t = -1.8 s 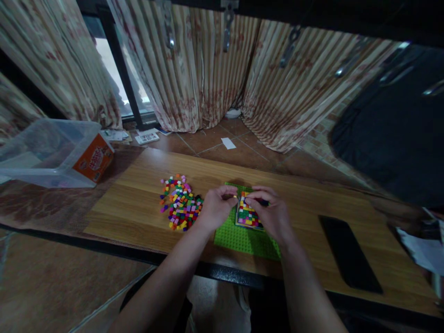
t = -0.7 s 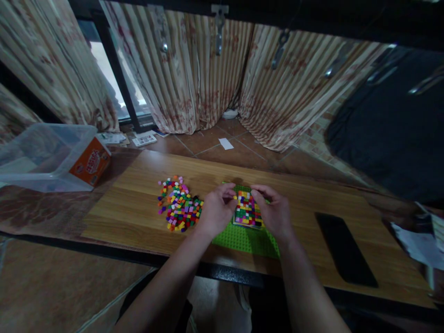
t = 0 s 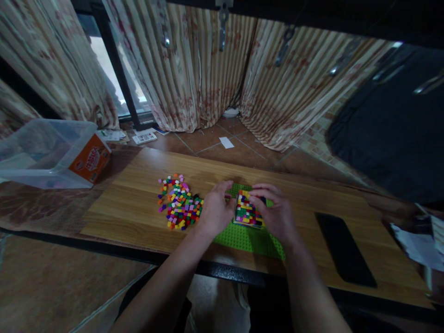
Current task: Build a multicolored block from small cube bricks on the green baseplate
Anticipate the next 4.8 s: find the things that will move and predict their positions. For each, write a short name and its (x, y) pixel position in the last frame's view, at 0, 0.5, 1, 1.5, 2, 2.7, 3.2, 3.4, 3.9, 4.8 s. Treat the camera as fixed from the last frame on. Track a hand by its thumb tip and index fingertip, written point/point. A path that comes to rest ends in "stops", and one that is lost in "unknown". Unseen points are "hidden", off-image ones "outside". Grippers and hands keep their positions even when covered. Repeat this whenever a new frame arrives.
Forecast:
small purple cube brick: hidden hidden hidden hidden hidden (243, 195) (257, 197) (250, 199) hidden hidden
left hand: (233, 199)/(236, 183) (235, 202)/(239, 188) (236, 205)/(241, 188) (193, 196)/(203, 188) (206, 201)/(213, 203) (245, 195)/(241, 192) (237, 192)/(236, 190) (240, 195)/(240, 193) (243, 198)/(243, 198) (189, 193)/(193, 195)
right hand: (251, 197)/(247, 196) (247, 197)/(247, 197) (246, 197)/(247, 191) (254, 193)/(253, 189) (254, 193)/(254, 191) (244, 201)/(241, 195) (261, 194)/(259, 194) (252, 198)/(251, 199) (249, 196)/(250, 193) (256, 192)/(254, 190)

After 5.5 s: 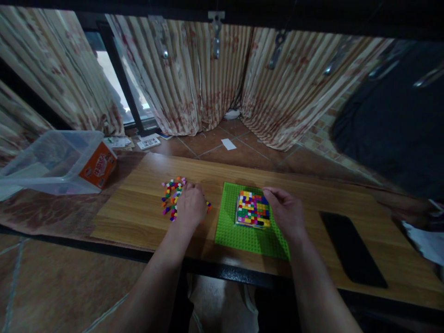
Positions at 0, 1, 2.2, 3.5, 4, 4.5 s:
left hand: (199, 195)/(202, 195) (248, 202)/(248, 187) (239, 203)/(242, 195) (243, 212)/(253, 201) (205, 193)/(215, 188) (208, 210)/(214, 210)
right hand: (264, 190)/(262, 191) (251, 204)/(250, 201) (253, 204)/(254, 198) (250, 202)/(254, 196) (261, 197)/(261, 192) (259, 196)/(260, 194)

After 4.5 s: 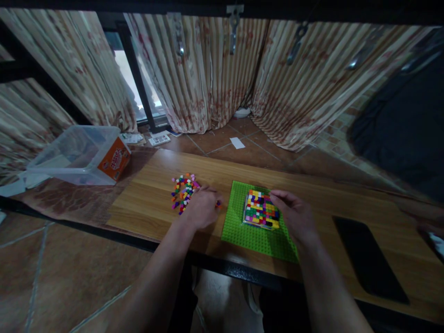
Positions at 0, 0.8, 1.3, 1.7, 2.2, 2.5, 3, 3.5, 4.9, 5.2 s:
left hand: (216, 207)/(222, 208) (255, 202)/(263, 205) (255, 201)/(263, 190) (256, 200)/(262, 185) (255, 201)/(260, 185) (238, 195)/(245, 185) (207, 205)/(220, 205) (217, 203)/(222, 204) (225, 202)/(228, 206) (248, 201)/(255, 197)
right hand: (269, 195)/(270, 194) (270, 194)/(269, 192) (267, 196)/(264, 194) (264, 194)/(262, 193) stops

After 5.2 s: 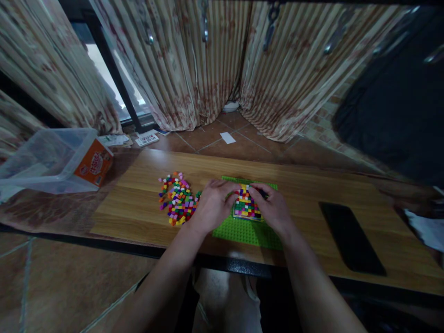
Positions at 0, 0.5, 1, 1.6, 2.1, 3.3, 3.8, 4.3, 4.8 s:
small blue-violet cube brick: hidden hidden hidden hidden hidden (229, 188) (233, 189) (238, 192) hidden
left hand: (236, 195)/(243, 191) (245, 195)/(247, 198) (240, 195)/(245, 188) (239, 194)/(245, 186) (228, 194)/(237, 186) (231, 195)/(233, 188) (237, 194)/(238, 191) (238, 194)/(243, 192) (239, 195)/(248, 195)

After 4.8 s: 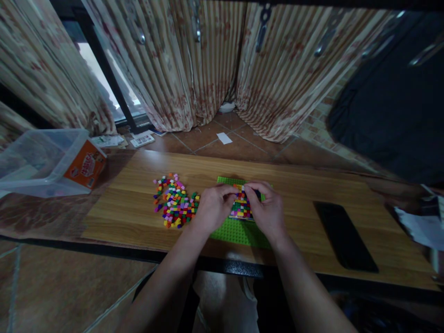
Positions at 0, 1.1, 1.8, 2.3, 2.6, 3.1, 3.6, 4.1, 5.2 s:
left hand: (235, 196)/(243, 196) (230, 197)/(236, 192) (231, 193)/(235, 185) (232, 191)/(236, 187) (238, 193)/(236, 187) (236, 192)/(235, 185) (236, 192)/(235, 188) (193, 185)/(198, 181) (177, 180)/(182, 178)
right hand: (248, 188)/(243, 189) (239, 191)/(239, 186) (242, 189)/(240, 185) (245, 187)/(242, 185) (245, 188)/(242, 185) (243, 189)/(242, 185) (244, 189)/(242, 187) (247, 185)/(245, 187) (192, 218)/(185, 214)

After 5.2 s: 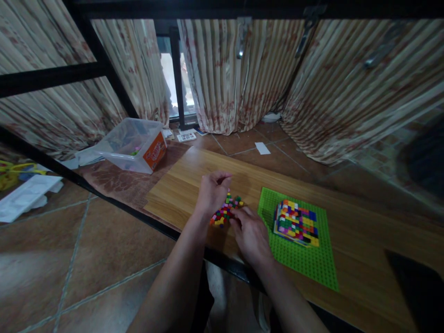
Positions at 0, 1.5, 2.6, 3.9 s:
small pink cube brick: (230, 178) (256, 190) hidden hidden
left hand: (230, 179)/(234, 179) (257, 192)/(261, 192) (290, 219)/(289, 202) (232, 172)/(235, 169)
right hand: (234, 219)/(227, 214) (308, 207)/(302, 193) (303, 204)/(305, 192) (263, 207)/(258, 203)

